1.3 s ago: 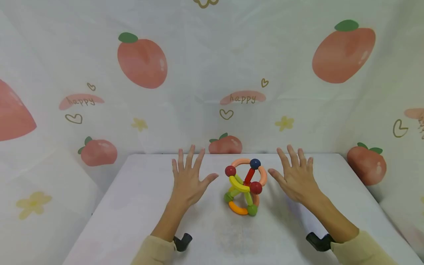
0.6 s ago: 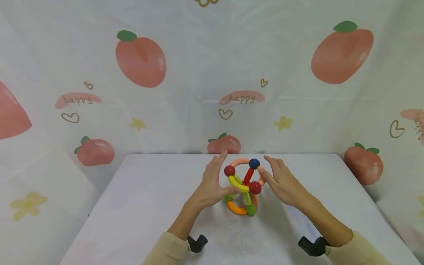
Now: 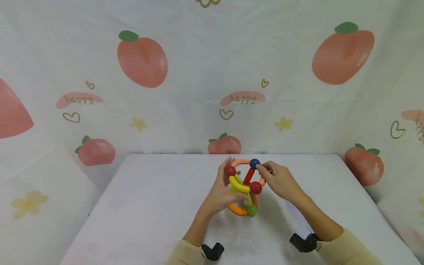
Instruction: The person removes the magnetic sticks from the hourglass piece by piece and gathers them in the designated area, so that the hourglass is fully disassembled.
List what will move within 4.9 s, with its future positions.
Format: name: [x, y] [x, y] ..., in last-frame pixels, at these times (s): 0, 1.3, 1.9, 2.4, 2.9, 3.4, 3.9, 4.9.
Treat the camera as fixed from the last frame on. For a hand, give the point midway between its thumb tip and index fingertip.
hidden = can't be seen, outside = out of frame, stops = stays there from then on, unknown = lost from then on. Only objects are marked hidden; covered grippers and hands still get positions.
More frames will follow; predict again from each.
peach curved magnetic stick: [263, 177] [263, 171] [271, 167] [308, 180] [316, 193] [317, 194] stops
blue magnetic ball: [254, 163] [254, 163] [254, 163] [254, 163] [254, 163] [254, 163] [255, 164] [263, 160]
right hand: [257, 170] [258, 171] [264, 171] [308, 183] [317, 193] [264, 170] [248, 168] [254, 162]

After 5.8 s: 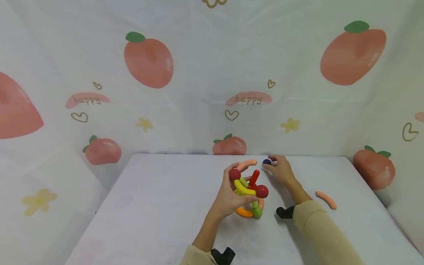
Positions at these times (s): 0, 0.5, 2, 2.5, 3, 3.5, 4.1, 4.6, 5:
red magnetic ball: [262, 191] [262, 191] [263, 190] [275, 166] [278, 160] stops
peach curved magnetic stick: [246, 163] [246, 163] [246, 163] [246, 163] [246, 163] [246, 163] [248, 163] [252, 159] [278, 160]
yellow curved magnetic stick: [243, 189] [243, 189] [243, 189] [243, 189] [243, 189] [243, 189] [243, 189] [237, 189] [235, 185]
right hand: [266, 161] [265, 176] [257, 191] [269, 167] [277, 159] [274, 158] [249, 165] [255, 163] [281, 163]

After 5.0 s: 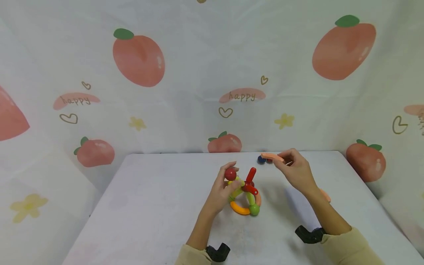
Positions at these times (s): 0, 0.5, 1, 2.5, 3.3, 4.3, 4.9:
peach curved magnetic stick: [272, 157] [307, 177] hidden [336, 192] stops
yellow curved magnetic stick: [230, 183] [221, 213] [221, 213] [219, 218] [223, 219] [244, 209] [275, 196]
red magnetic ball: [231, 174] [231, 222] [231, 222] [230, 223] [238, 207] [234, 198] [226, 191]
lime green straight magnetic stick: [239, 181] [234, 208] [234, 208] [234, 208] [226, 196] [225, 203] [229, 203]
left hand: [236, 172] [231, 171] [225, 175] [217, 215] [225, 202] [233, 201] [230, 193]
right hand: [275, 160] [313, 181] unknown

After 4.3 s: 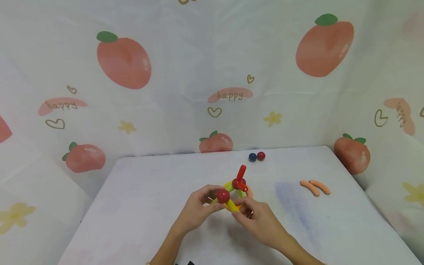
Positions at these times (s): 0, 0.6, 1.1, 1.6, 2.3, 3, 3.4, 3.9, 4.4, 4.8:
yellow curved magnetic stick: [233, 206] [263, 192] [300, 189] [302, 191] [304, 193] stops
red magnetic ball: [223, 196] [216, 190] [220, 175] [223, 169] [234, 172] [262, 156] [260, 160] stops
lime green straight magnetic stick: [215, 202] [219, 201] [227, 182] [226, 181] [226, 180] [193, 181] [164, 191] [161, 195] stops
left hand: [224, 199] [220, 192] [224, 176] [225, 171] [228, 178] [193, 183] [163, 193] [162, 194] [215, 181] [234, 183]
right hand: [230, 213] [264, 196] [305, 194] [285, 183] [235, 172] [262, 158] [260, 162] [260, 162] [249, 181] [242, 190]

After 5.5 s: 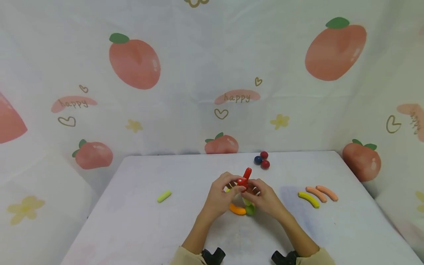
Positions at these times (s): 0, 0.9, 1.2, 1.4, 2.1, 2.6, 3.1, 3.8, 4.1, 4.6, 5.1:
red straight magnetic stick: [242, 183] [158, 188] [160, 188] [156, 189] stops
red straight magnetic stick: [247, 174] [247, 174] [247, 174] [247, 174] [248, 171] [223, 170] [177, 176] [174, 181] stops
left hand: [242, 185] [154, 191] [158, 186] [188, 176] [248, 170] [218, 169] [173, 177] [199, 175] [227, 187] [236, 191] [236, 192]

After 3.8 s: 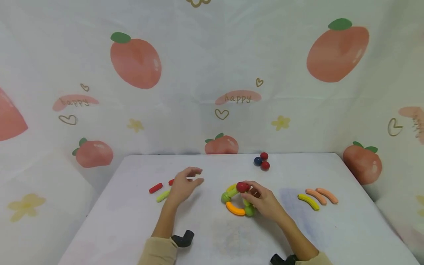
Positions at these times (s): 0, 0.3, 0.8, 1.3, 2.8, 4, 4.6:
red magnetic ball: [242, 187] [242, 187] [241, 187] [242, 189] [279, 173] [276, 162] [276, 162]
left hand: [199, 176] [227, 187] [235, 192] [235, 193] [230, 193] [229, 195] [227, 190]
right hand: [240, 191] [239, 191] [238, 189] [237, 193] [278, 172] [245, 193] [245, 194]

